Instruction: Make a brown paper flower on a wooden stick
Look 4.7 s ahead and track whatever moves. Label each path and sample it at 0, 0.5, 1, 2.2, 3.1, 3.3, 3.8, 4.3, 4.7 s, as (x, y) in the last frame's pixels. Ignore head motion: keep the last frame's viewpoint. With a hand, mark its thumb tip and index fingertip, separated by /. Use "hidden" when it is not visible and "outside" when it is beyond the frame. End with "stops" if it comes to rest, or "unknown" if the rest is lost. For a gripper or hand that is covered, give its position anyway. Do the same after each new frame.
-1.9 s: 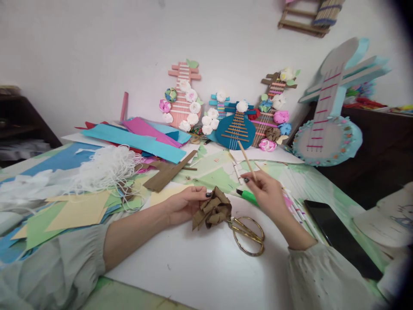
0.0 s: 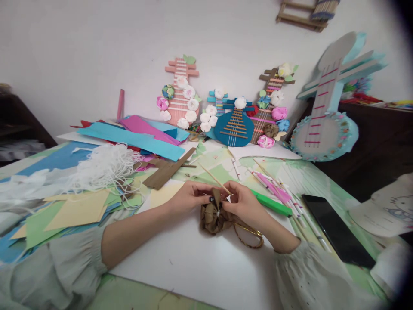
brown paper flower: (214, 214) (214, 218) (218, 217) (215, 217) (213, 218) (211, 219) (209, 217) (205, 217) (209, 217)
thin wooden stick: (217, 181) (213, 185) (217, 181) (213, 183) (209, 185) (207, 187) (223, 188) stops
left hand: (216, 201)/(224, 194) (214, 203)/(216, 191) (214, 199)/(210, 192) (216, 206)/(207, 195) (217, 206)/(211, 190) (217, 202)/(208, 185) (216, 197)/(215, 191) (211, 186)/(211, 193) (211, 191)/(213, 190)
right hand: (224, 204)/(220, 197) (217, 209)/(220, 203) (220, 202)/(224, 200) (219, 202)/(222, 205) (220, 203)/(217, 204) (218, 204)/(216, 204) (237, 191)/(231, 195) (238, 195)/(225, 194) (238, 190)/(230, 193)

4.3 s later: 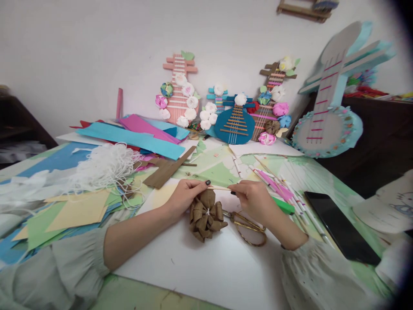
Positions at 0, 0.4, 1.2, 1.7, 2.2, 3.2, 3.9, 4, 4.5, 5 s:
brown paper flower: (206, 216) (211, 215) (216, 218) (218, 220) (219, 220) (221, 218) (221, 222) (221, 222) (222, 222) (219, 219)
thin wooden stick: (223, 188) (225, 188) (227, 191) (229, 192) (231, 194) stops
left hand: (212, 184)/(212, 192) (213, 190)/(214, 189) (214, 198)/(214, 196) (215, 203)/(215, 200) (218, 208)/(215, 201) (217, 204)/(220, 201) (216, 207)/(217, 206) stops
right hand: (240, 193)/(227, 192) (239, 188)/(231, 191) (231, 188)/(230, 191) (227, 189)/(230, 192) (220, 197)/(230, 198) (223, 196)/(231, 196) stops

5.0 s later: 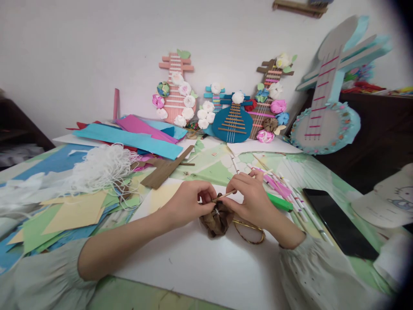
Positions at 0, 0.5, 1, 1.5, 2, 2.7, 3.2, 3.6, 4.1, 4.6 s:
brown paper flower: (216, 218) (218, 216) (217, 216) (217, 214) (218, 212) (218, 213) (218, 211) (216, 208) stops
left hand: (213, 204)/(216, 203) (215, 207)/(220, 204) (211, 205)/(215, 206) (211, 208)/(215, 202) (213, 203)/(216, 206) (213, 206)/(215, 208) (216, 204)/(219, 196) (216, 194)/(216, 188) (216, 191)/(208, 192) (217, 190)/(209, 189)

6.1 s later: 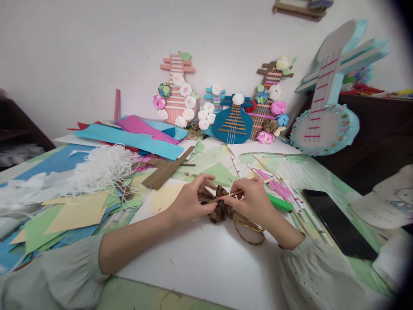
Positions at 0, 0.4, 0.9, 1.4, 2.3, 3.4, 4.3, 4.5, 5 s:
brown paper flower: (215, 205) (220, 195) (220, 195) (220, 196) (212, 204) (212, 211) (214, 217) (212, 217) (215, 215)
thin wooden stick: (229, 195) (233, 192) (231, 192) (230, 193) (231, 195) (239, 180) (228, 185) (227, 186) (228, 190)
left hand: (217, 203)/(217, 184) (212, 198)/(219, 196) (214, 194)/(218, 196) (213, 195)/(216, 198) (216, 190)/(211, 185) (217, 197)/(219, 193) (219, 189)/(221, 190) (217, 186)/(220, 190) (219, 196)/(222, 192)
right hand: (220, 196)/(234, 199) (220, 190)/(235, 197) (221, 189)/(235, 197) (221, 192)/(236, 198) (224, 194)/(229, 203) (245, 180)/(249, 190) (233, 191)/(215, 186) (231, 189)/(218, 186) (225, 193)/(231, 199)

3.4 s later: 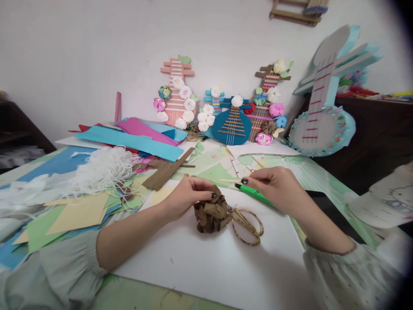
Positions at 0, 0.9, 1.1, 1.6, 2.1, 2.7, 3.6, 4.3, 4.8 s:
brown paper flower: (212, 211) (213, 217) (211, 217) (214, 215) (217, 212) (217, 209) (216, 194) (218, 195) (214, 197)
thin wooden stick: (237, 181) (227, 186) (226, 187) (227, 191) (230, 192) (228, 193) (225, 193) (230, 189) (228, 193)
left hand: (216, 197)/(219, 193) (218, 189)/(220, 191) (216, 187)/(219, 190) (218, 196)/(221, 192) (217, 198)/(220, 192) (215, 197)/(220, 198) (209, 196)/(210, 200) (206, 195)/(218, 196) (209, 205)/(217, 203)
right hand: (243, 180)/(247, 190) (232, 191)/(214, 187) (229, 190)/(217, 186) (224, 193)/(230, 199) (225, 193)/(231, 195) (223, 193)/(232, 196) (221, 194)/(229, 196) (228, 190)/(237, 192) (226, 192)/(234, 195)

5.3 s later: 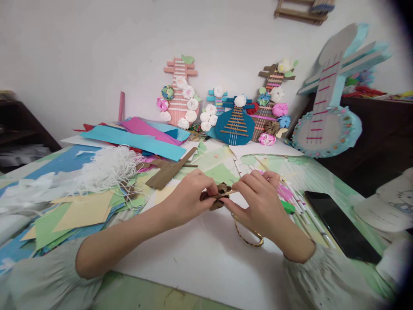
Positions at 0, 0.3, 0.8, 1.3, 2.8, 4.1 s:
brown paper flower: (218, 196) (218, 195) (220, 194) (219, 203) (216, 204) (216, 215)
thin wooden stick: (230, 192) (230, 194) (231, 191) (230, 195) (228, 200) (229, 194)
left hand: (215, 197)/(214, 201) (215, 199)/(213, 203) (219, 193)/(223, 198) (216, 197)/(221, 200) (214, 202)/(226, 203) (220, 195)/(229, 192)
right hand: (225, 198)/(236, 195) (223, 197)/(235, 197) (228, 192)/(235, 194) (231, 195)/(238, 202) (227, 201)/(233, 207) (235, 193)/(240, 199)

